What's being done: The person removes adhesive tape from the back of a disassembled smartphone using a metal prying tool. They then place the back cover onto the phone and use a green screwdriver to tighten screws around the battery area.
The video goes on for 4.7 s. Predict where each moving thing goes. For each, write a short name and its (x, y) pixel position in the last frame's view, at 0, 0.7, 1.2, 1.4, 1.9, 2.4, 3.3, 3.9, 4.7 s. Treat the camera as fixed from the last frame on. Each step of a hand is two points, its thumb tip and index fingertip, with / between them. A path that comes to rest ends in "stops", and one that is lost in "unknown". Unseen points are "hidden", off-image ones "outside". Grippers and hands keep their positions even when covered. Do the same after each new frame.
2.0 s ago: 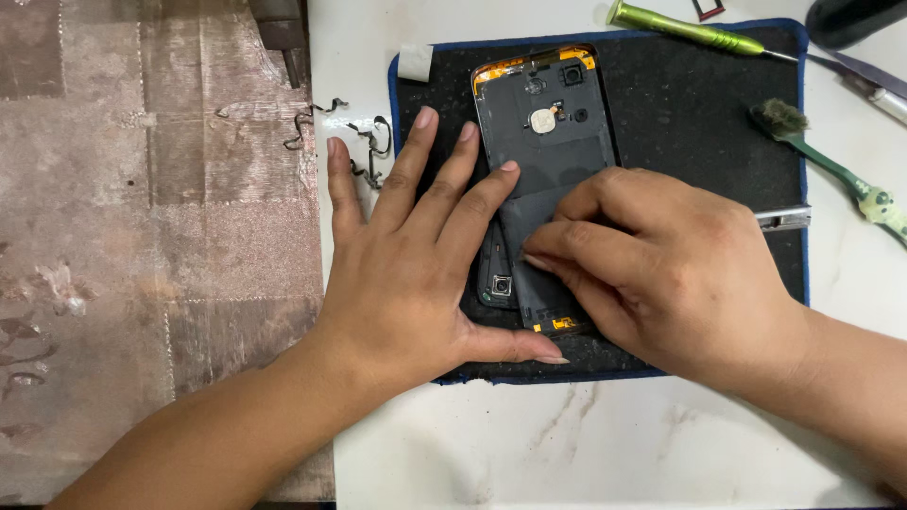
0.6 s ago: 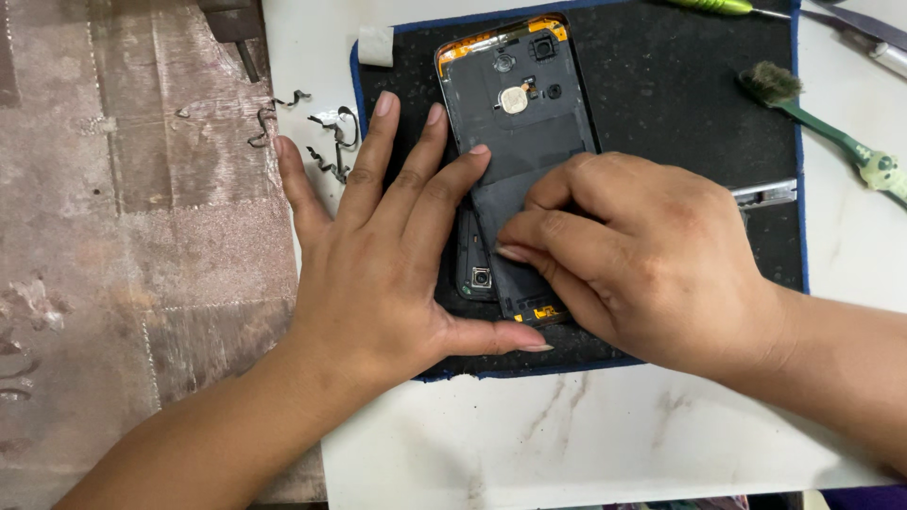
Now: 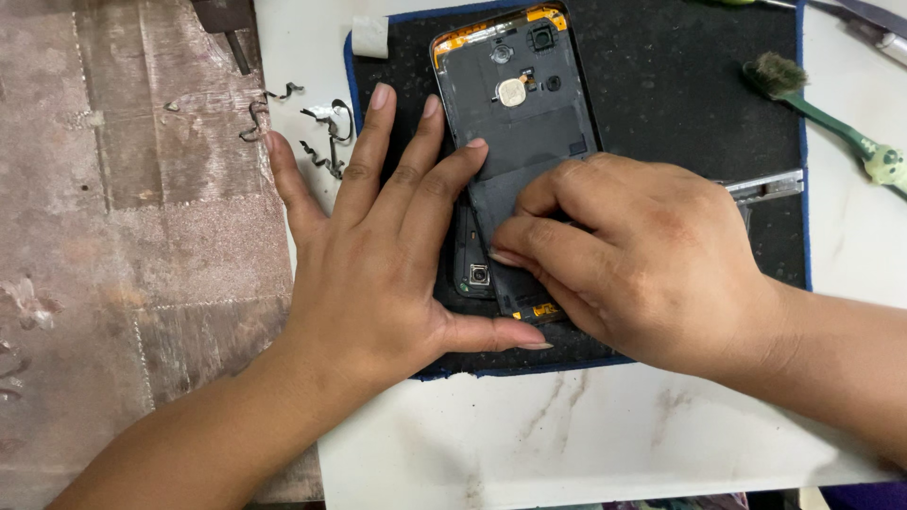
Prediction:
silver metal utility knife: (751, 188) (754, 191) (753, 186) (751, 184) (748, 178) (751, 190) (744, 182) (736, 173) (737, 185)
right hand: (523, 264)/(510, 237) (530, 260)/(518, 237) (525, 263)/(514, 244) (522, 265)/(513, 242) (527, 281)/(518, 255) (528, 260)/(517, 241) (527, 278)/(514, 256) (532, 294)/(518, 262) (533, 272)/(511, 241)

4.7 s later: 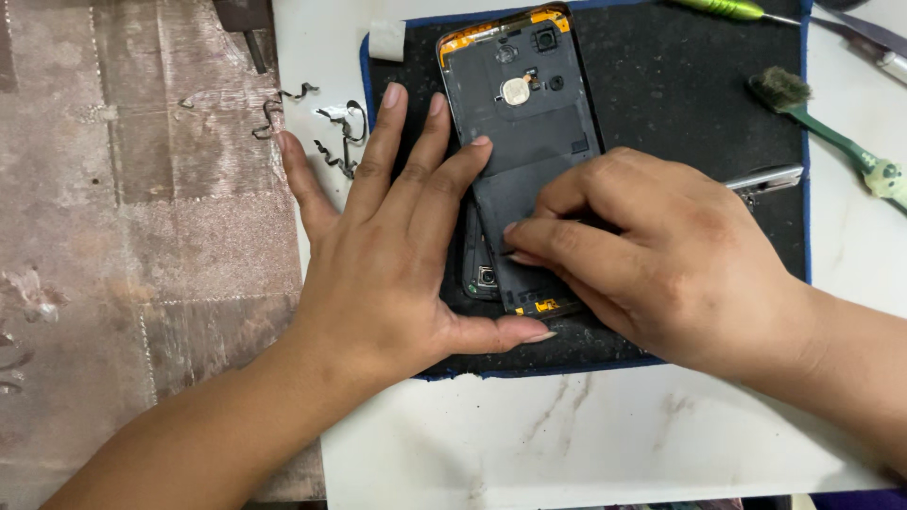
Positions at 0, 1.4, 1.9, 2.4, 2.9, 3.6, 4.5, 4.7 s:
silver metal utility knife: (748, 183) (737, 160) (732, 150) (728, 148) (725, 144) (746, 151) (729, 165) (727, 165)
thin black adhesive strip: hidden (506, 283) (510, 290) (513, 297) (518, 301) (513, 287) (506, 284) (504, 285)
right hand: (542, 267)/(521, 235) (548, 299)/(539, 269) (558, 309)/(538, 282) (572, 321)/(556, 296) (568, 312)/(560, 294) (558, 296)/(532, 255) (555, 313)/(514, 267) (543, 309)/(510, 268)

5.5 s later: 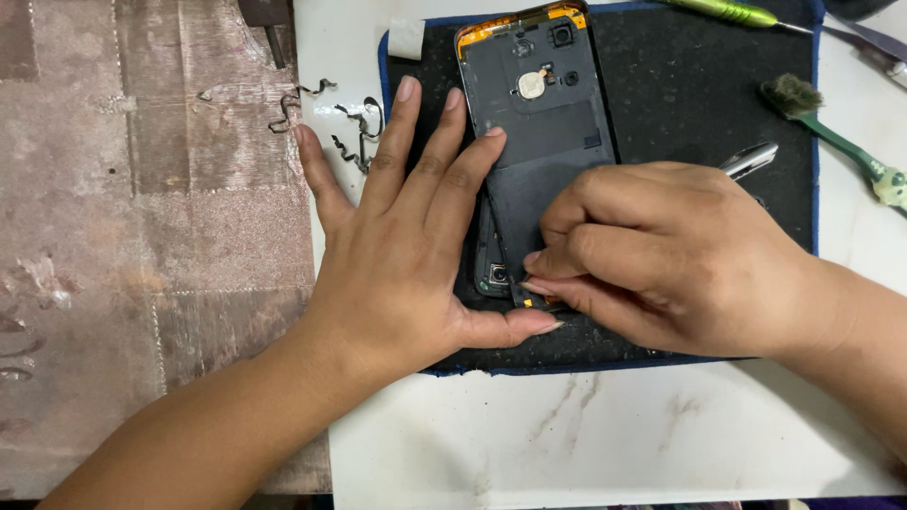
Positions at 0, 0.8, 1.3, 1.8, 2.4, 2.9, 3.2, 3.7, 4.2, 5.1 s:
black phone back cover: (541, 157) (540, 155) (540, 154) (540, 161) (552, 151) (552, 151) (552, 151) (557, 158) (555, 160) (574, 164)
silver metal utility knife: (740, 164) (730, 175) (725, 167) (655, 276) (666, 328) (724, 102) (684, 95) (671, 115) (691, 223) (754, 214)
thin black adhesive strip: (522, 280) (519, 282) (526, 284) (556, 246) (537, 274) (337, 132) hidden hidden hidden hidden
left hand: (546, 340)/(482, 141) (552, 336)/(481, 137) (548, 335)/(477, 136) (541, 365)/(513, 150) (530, 307)/(519, 295) (354, 158)/(301, 124) (453, 209)/(424, 139) (560, 338)/(515, 176) (534, 345)/(510, 180) (522, 338)/(517, 207)
right hand: (545, 294)/(562, 270) (566, 288)/(534, 269) (588, 282)/(539, 266) (587, 234)/(576, 220) (565, 307)/(560, 265) (736, 109)/(692, 31) (696, 103)/(689, 58) (684, 118)/(673, 107) (611, 201)/(596, 180) (558, 298)/(528, 267)

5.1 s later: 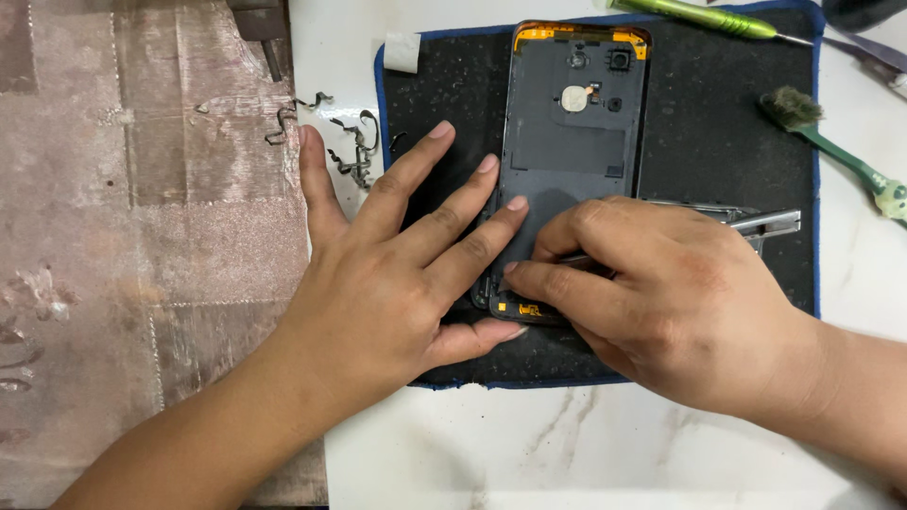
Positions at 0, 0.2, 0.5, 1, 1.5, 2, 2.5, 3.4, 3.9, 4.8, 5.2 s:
silver metal utility knife: (751, 225) (750, 228) (749, 232) (746, 231) (742, 228) (735, 224) (733, 217) (743, 227) (736, 226) (722, 223) (729, 230)
right hand: (554, 307)/(525, 275) (552, 303)/(522, 272) (553, 312)/(522, 273) (552, 307)/(518, 277) (550, 315)/(519, 280) (541, 312)/(518, 281) (540, 314)/(520, 283) (537, 302)/(541, 284) (544, 314)/(525, 287) (534, 320)/(527, 297) (538, 305)/(539, 283)

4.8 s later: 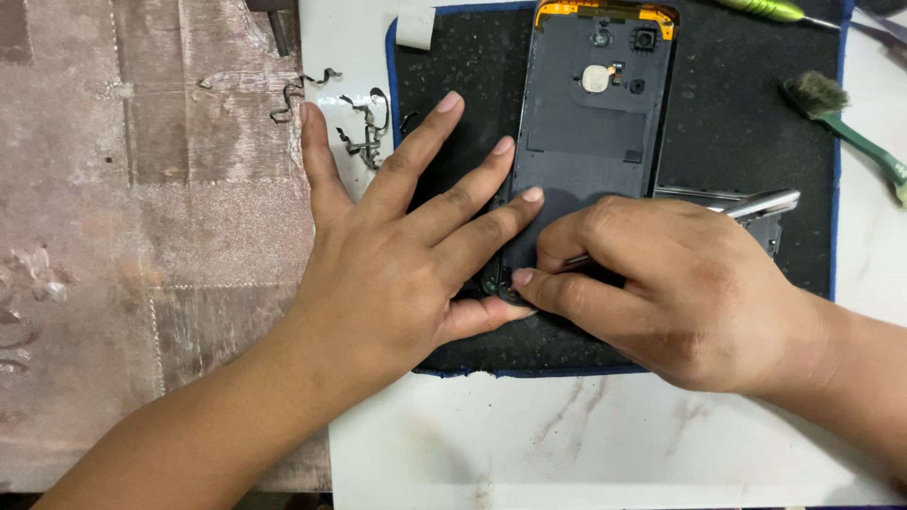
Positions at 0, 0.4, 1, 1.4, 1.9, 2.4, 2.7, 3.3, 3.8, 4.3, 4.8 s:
silver metal utility knife: (748, 208) (755, 215) (750, 209) (751, 205) (748, 199) (749, 194) (751, 194) (748, 191) (741, 178) (732, 165) (738, 176)
right hand: (547, 306)/(540, 282) (551, 292)/(553, 269) (547, 300)/(543, 276) (549, 298)/(535, 273) (554, 306)/(527, 272) (555, 306)/(531, 277) (554, 308)/(529, 275) (523, 289)/(556, 279) (528, 295)/(565, 287) (551, 312)/(544, 285) (547, 307)/(555, 280)

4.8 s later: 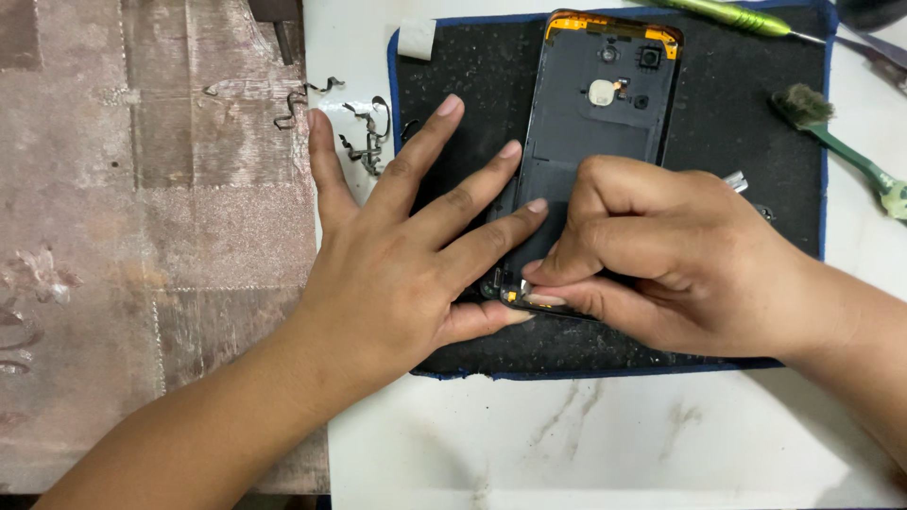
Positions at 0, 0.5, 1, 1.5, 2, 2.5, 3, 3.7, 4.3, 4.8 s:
black phone back cover: (591, 162) (578, 168) (578, 168) (578, 168) (596, 161) (623, 226) (629, 241) (638, 254) stops
silver metal utility knife: (734, 184) (752, 177) (792, 143) (840, 103) (896, 56) outside (839, 213) (805, 248) (797, 247) (795, 249)
thin black adhesive strip: (524, 288) (527, 282) (437, 164) hidden hidden hidden hidden hidden hidden hidden
left hand: (512, 333)/(532, 216) (540, 316)/(504, 282) (423, 164)/(425, 169) (309, 141)/(325, 84) (539, 313)/(556, 297) (541, 373)/(466, 177) (537, 350)/(500, 193) (552, 365)/(480, 114) unknown
right hand: (550, 311)/(558, 284) (557, 288)/(547, 271) (622, 186)/(589, 172) (639, 166)/(615, 133) (699, 100)/(670, 80) (667, 172)/(617, 153) (589, 222)/(568, 189) (576, 231)/(543, 202) (570, 244)/(541, 209) (573, 248)/(543, 207)

